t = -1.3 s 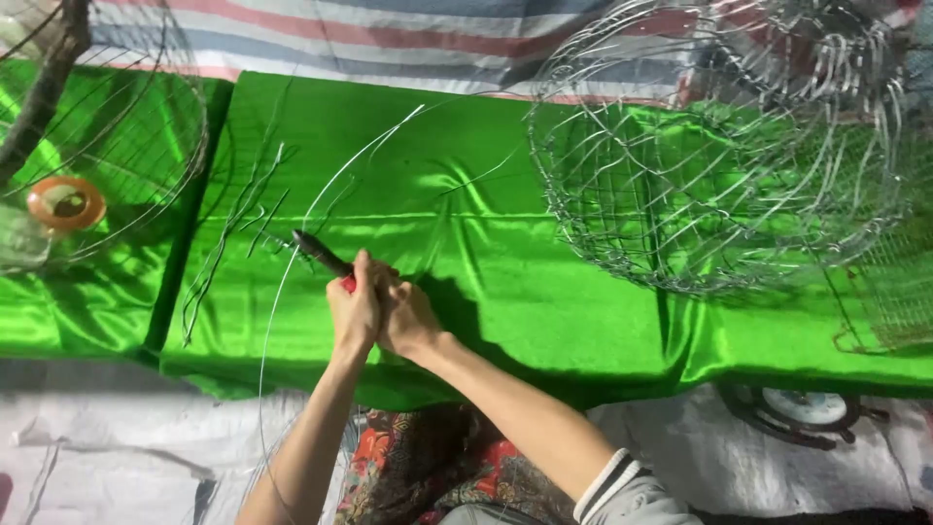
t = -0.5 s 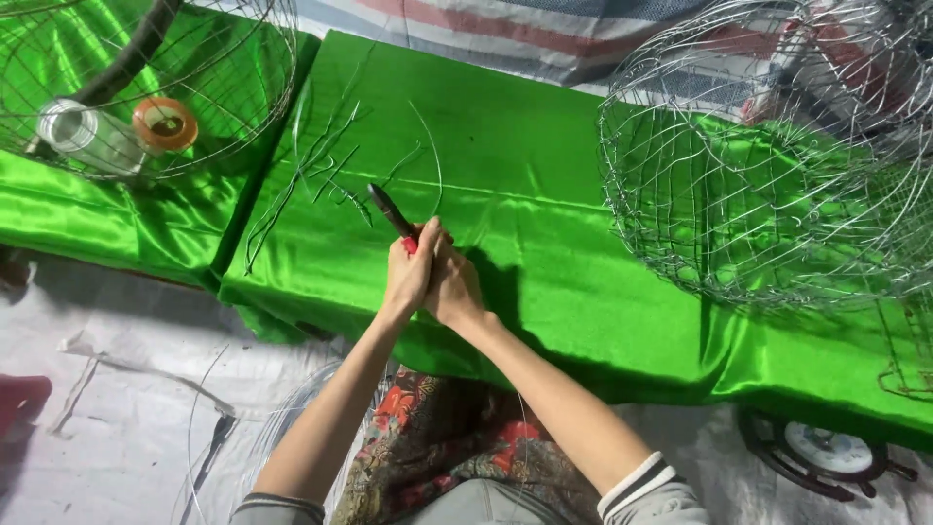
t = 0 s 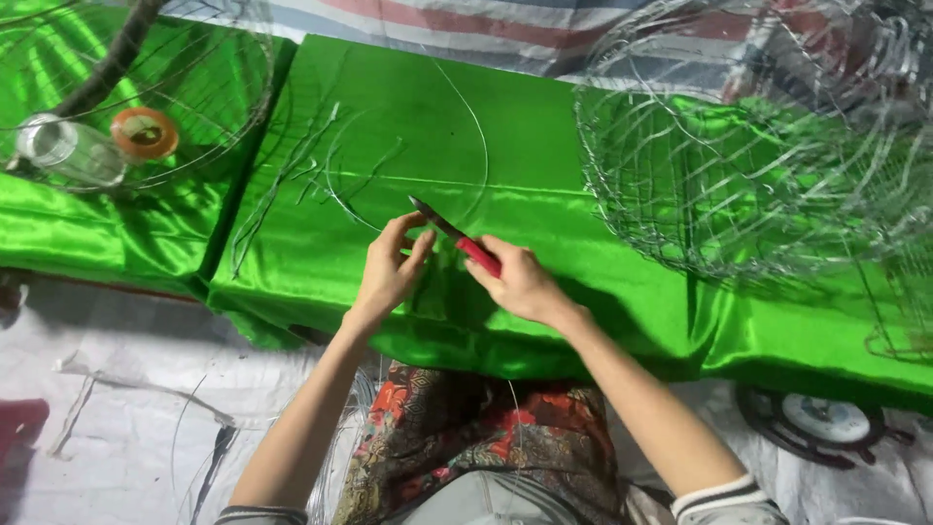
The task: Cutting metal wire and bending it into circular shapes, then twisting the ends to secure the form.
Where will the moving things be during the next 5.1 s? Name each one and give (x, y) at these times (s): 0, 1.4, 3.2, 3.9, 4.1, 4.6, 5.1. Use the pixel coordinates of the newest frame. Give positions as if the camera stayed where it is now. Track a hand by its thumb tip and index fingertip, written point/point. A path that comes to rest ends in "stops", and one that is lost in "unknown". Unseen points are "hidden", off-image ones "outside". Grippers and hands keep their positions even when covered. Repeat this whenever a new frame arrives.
red-handled cutting pliers: (461, 241) (838, 308) (860, 320) stops
long curved piece of silver wire: (401, 238) (320, 53) (401, 126) (463, 205) (480, 226) (454, 302) (461, 362)
left hand: (431, 235)/(422, 215) (316, 91)/(321, 94) (328, 171)/(349, 161) (257, 97)/(312, 144) (281, 105)/(304, 139) (313, 127)/(333, 107) (373, 146)/(392, 130)
right hand: (476, 268)/(471, 253) (810, 325)/(860, 330) unknown

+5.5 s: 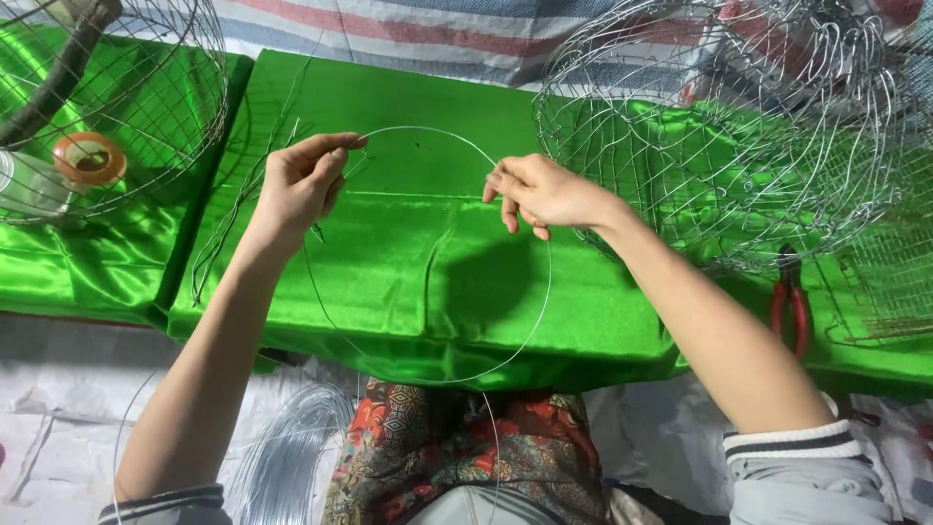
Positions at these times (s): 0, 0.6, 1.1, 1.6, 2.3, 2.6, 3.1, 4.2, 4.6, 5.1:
long curved piece of silver wire: (434, 382) (436, 373) (455, 376) (486, 487) (486, 475) (458, 485) (447, 451) (397, 402) (275, 354) (140, 412)
left hand: (341, 153)/(359, 139) (405, 164)/(410, 119) (454, 165)/(449, 158) (446, 175)/(434, 167) (442, 178)/(433, 175) (446, 176)/(434, 179) (459, 200)/(458, 188) (476, 180)/(501, 189) (495, 183)/(512, 187) (485, 175)/(488, 214)
right hand: (495, 174)/(489, 199) (481, 172)/(460, 193) (465, 175)/(448, 185) (462, 189)/(445, 184) (462, 195)/(446, 185) (463, 185)/(447, 178) (475, 175)/(454, 176) (490, 157)/(476, 178) (501, 143)/(496, 171) (500, 141)/(478, 135)

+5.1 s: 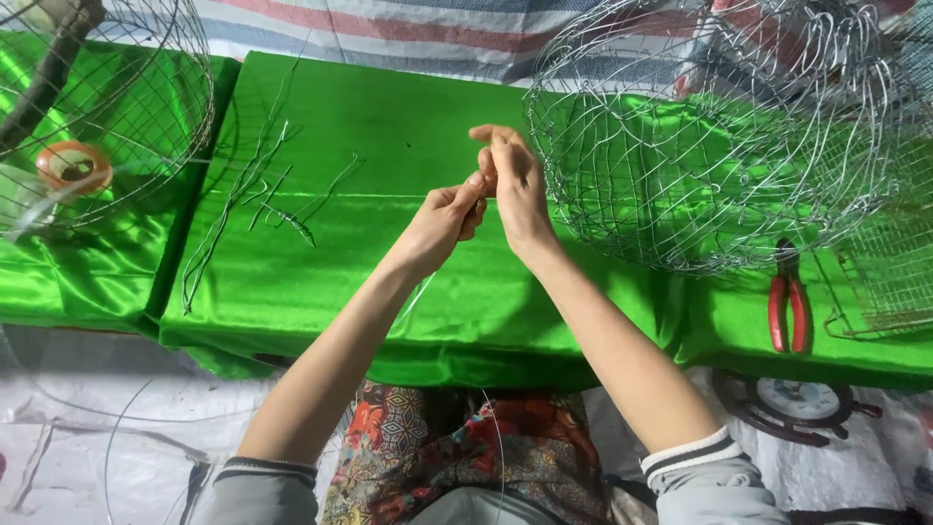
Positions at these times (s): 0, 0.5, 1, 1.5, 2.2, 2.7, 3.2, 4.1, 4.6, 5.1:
long curved piece of silver wire: (131, 417) (107, 268) (106, 275) (265, 257) (261, 283) (264, 278) (297, 287) (295, 289) (249, 248) (285, 294)
left hand: (479, 172)/(483, 212) (496, 195)/(505, 199) (494, 204)/(501, 198) (497, 207)/(504, 199) (488, 242)/(494, 230) (487, 250)/(492, 234) (493, 224)/(500, 197) (512, 234)/(519, 206) (508, 255)/(516, 222) (324, 137)/(327, 102)
right hand: (494, 137)/(472, 132) (502, 154)/(467, 165) (499, 167)/(468, 174) (497, 163)/(472, 172) (481, 210)/(463, 206) (487, 205)/(472, 193) (489, 175)/(464, 186) (505, 180)/(470, 200) (515, 186)/(483, 191) (504, 191)/(481, 205)

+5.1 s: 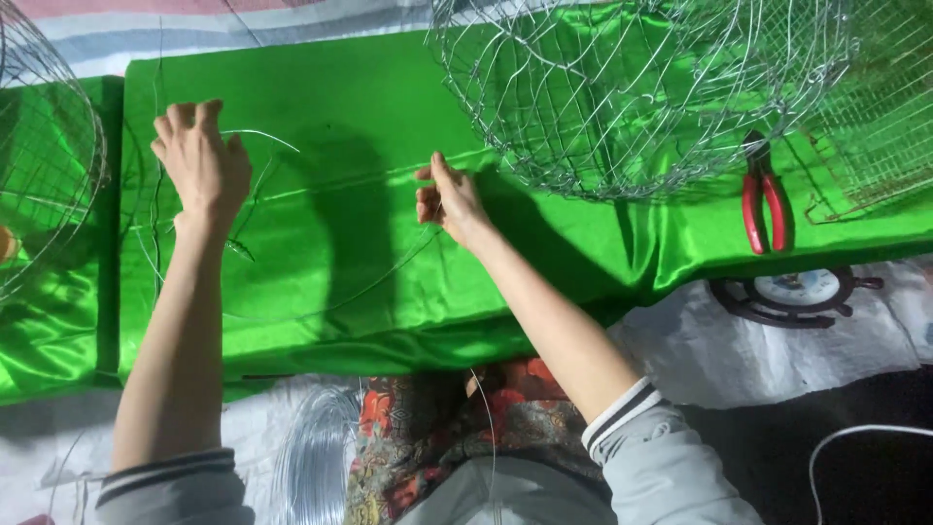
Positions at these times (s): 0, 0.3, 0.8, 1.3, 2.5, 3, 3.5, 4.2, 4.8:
long curved piece of silver wire: (233, 319) (245, 315) (250, 325) (221, 318) (408, 345) (419, 338) (411, 334) (388, 364) (387, 373)
left hand: (234, 144)/(225, 105) (244, 149)/(260, 128) (252, 141)/(259, 138) (164, 97)/(172, 99) (331, 167)/(341, 168) (340, 169)/(354, 164) (356, 205)/(366, 163) (318, 182)/(333, 188) (308, 194)/(326, 204)
right hand: (438, 155)/(419, 176) (436, 155)/(416, 179) (436, 156)/(418, 180) (459, 150)/(416, 175) (384, 168)/(363, 141) (372, 158)/(366, 152) (371, 162)/(349, 164) (373, 180)/(350, 151) (357, 192)/(337, 177)

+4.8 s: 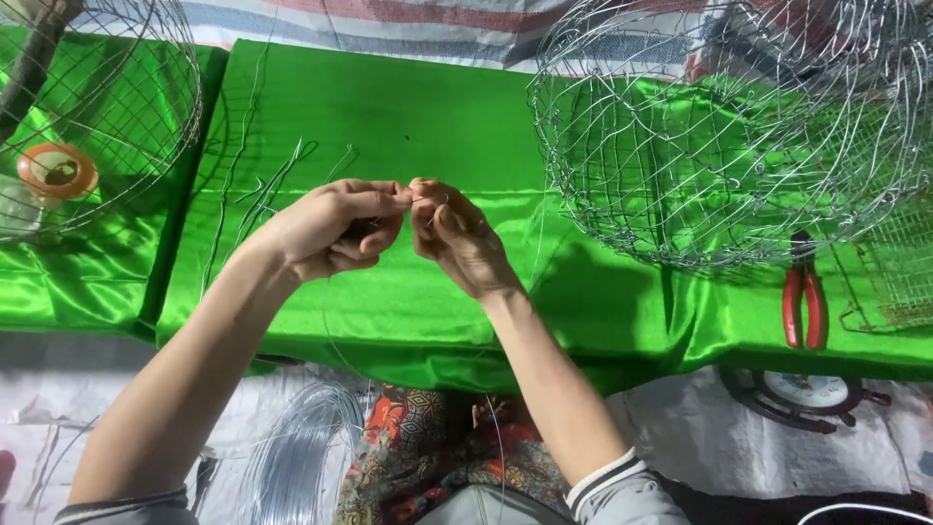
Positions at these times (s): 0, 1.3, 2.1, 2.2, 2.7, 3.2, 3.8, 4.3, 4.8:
long curved piece of silver wire: (430, 385) (443, 387) (465, 401) (459, 411) (387, 427) (379, 381) (367, 422) (341, 411) (384, 434)
left hand: (397, 200)/(409, 213) (412, 204)/(411, 236) (391, 217)/(398, 259) (392, 211)/(400, 257) (315, 223)/(321, 263) (304, 186)/(324, 188) (308, 185)/(322, 188) (309, 183)/(326, 192) (333, 177)/(347, 181)
right hand: (436, 207)/(419, 189) (432, 201)/(410, 188) (528, 219)/(550, 193) (524, 228)/(550, 198) (502, 202)/(517, 157) (519, 193)/(510, 163) (501, 239)/(496, 227) (524, 225)/(532, 210) (561, 268)/(554, 254)

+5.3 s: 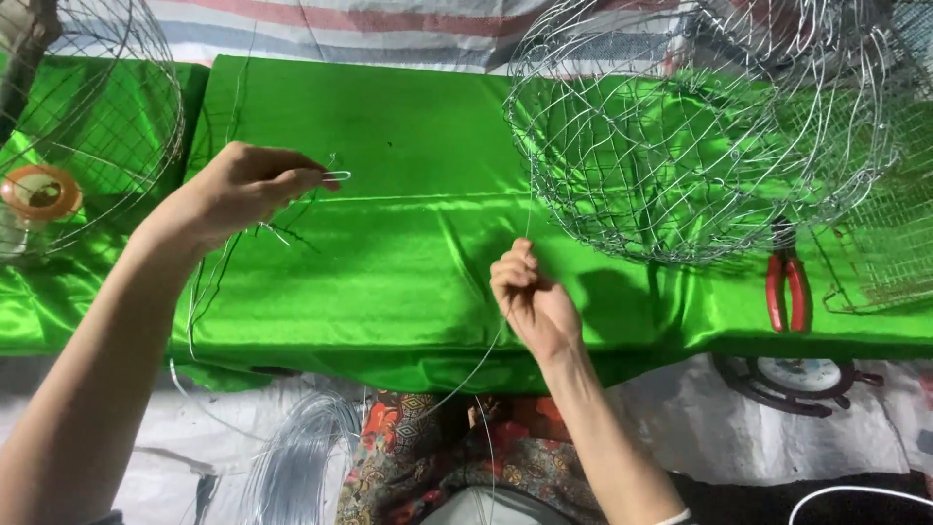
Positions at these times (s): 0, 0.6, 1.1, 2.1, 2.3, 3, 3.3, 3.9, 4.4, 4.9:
long curved piece of silver wire: (350, 443) (425, 451) (374, 475) (388, 460) (396, 439) (403, 452) (440, 474) (438, 474) (426, 443) (434, 445)
left hand: (315, 182)/(329, 187) (357, 195)/(374, 197) (380, 214)/(394, 222) (395, 218)/(391, 229) (392, 217)/(384, 226) (404, 206)/(414, 218) (419, 208)/(426, 229) (420, 195)/(384, 234) (418, 228)/(391, 257) (417, 227)/(396, 257)
right hand: (523, 256)/(534, 242) (663, 162)/(652, 111) (458, 236)/(435, 226) (459, 221)/(427, 192) (453, 200)/(411, 165) (460, 212)/(439, 192) (434, 220)/(465, 208) (440, 214)/(442, 199) (467, 233)/(452, 232) (465, 231)/(441, 222)

